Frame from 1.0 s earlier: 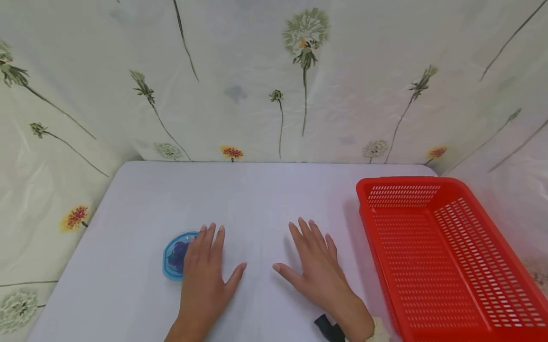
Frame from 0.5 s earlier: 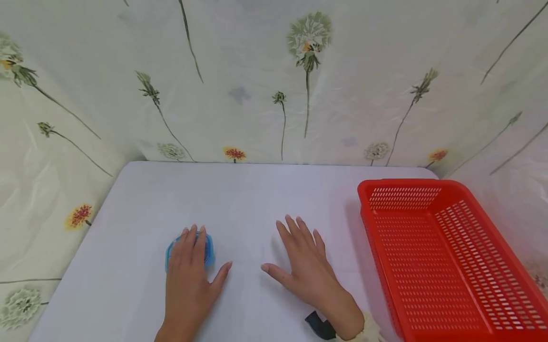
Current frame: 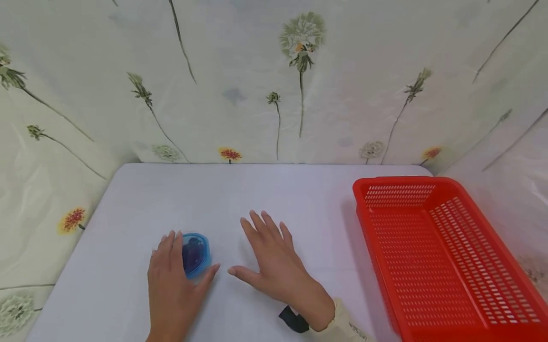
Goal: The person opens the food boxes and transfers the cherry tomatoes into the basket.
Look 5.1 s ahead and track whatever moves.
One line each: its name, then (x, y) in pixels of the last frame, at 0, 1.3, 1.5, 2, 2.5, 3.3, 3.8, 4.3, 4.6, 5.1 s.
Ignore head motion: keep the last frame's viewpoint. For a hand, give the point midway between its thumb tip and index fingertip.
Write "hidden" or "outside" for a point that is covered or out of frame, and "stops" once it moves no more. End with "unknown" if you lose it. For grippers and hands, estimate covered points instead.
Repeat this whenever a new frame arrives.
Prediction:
blue plastic lid: (190, 255) (183, 252) (182, 251) (183, 251) (186, 248) (257, 222) (276, 226) (279, 227) (279, 227) (283, 222)
left hand: (212, 248) (190, 254) (190, 254) (190, 256) (193, 255) (197, 252) stops
right hand: (248, 241) (195, 250) (194, 251) (195, 252) (200, 247) (267, 221) (286, 224) (290, 228) (286, 228) (238, 240)

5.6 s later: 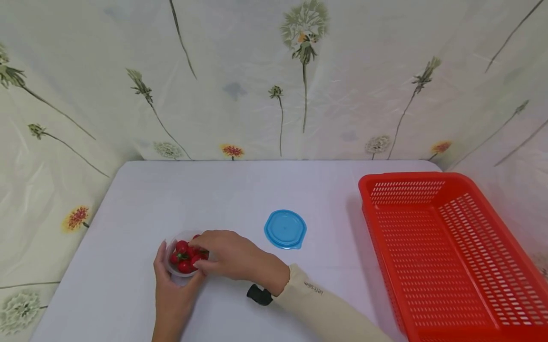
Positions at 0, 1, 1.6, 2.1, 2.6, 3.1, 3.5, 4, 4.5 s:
red cherry tomato: (197, 258) (193, 262) (193, 260) (197, 250) (237, 237) (308, 221) (351, 204) (385, 200) (385, 208)
right hand: (207, 254) (204, 263) (207, 260) (212, 251) (249, 240) (314, 227) (357, 211) (391, 205) (389, 213)

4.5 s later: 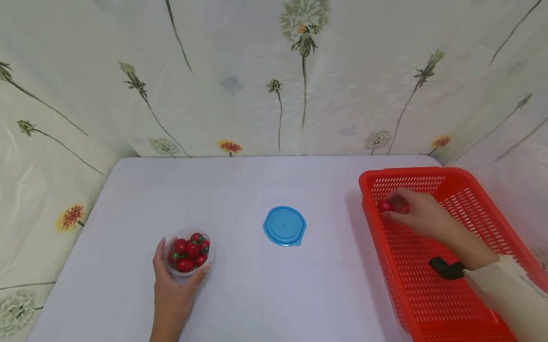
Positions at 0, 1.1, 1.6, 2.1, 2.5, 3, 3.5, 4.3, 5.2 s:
red cherry tomato: (387, 206) (382, 228) stops
right hand: (389, 209) (392, 204) (359, 178) (274, 206) (227, 229) (203, 246) (202, 251) (203, 251) (205, 245)

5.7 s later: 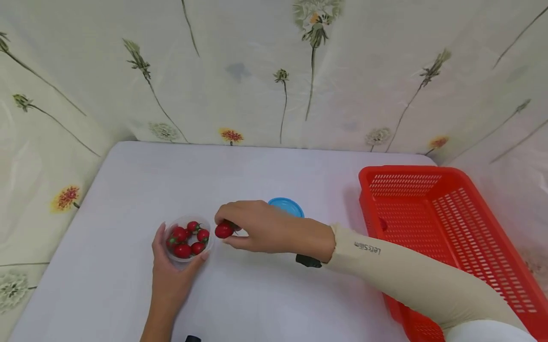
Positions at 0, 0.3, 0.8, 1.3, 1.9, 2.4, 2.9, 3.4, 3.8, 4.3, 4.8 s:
red cherry tomato: (224, 230) (262, 216) (325, 202) (380, 182) (388, 196) (382, 205) (380, 208) stops
right hand: (235, 233) (271, 221) (328, 205) (382, 183) (390, 197) (379, 207) (377, 210) (388, 191) (356, 179) (268, 206) (213, 229)

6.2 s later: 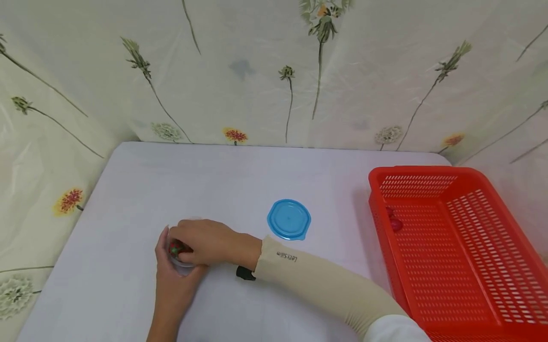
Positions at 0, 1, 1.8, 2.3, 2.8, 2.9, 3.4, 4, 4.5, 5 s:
red cherry tomato: hidden (183, 239) (256, 224) (348, 192) (396, 189) (402, 190) (397, 206) (397, 210) stops
right hand: (194, 249) (199, 240) (267, 227) (350, 196) (400, 193) (405, 195) (401, 208) (402, 211) (397, 182) (297, 199)

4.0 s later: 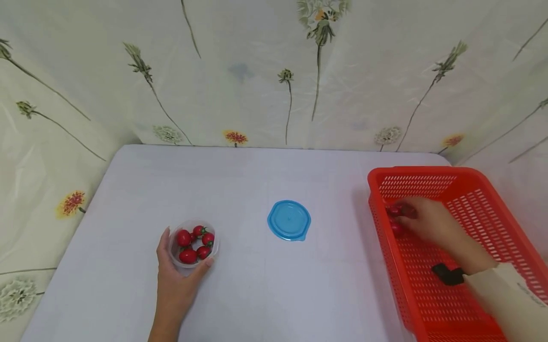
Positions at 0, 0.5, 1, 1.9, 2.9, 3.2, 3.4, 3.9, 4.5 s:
red cherry tomato: (188, 256) (188, 256) (188, 256) (187, 254) (189, 256) (188, 255) (189, 251) (198, 243) (242, 221)
right hand: (400, 212) (394, 185) (297, 202) (203, 255) (200, 258) (198, 258) (198, 254) (209, 243) (251, 227)

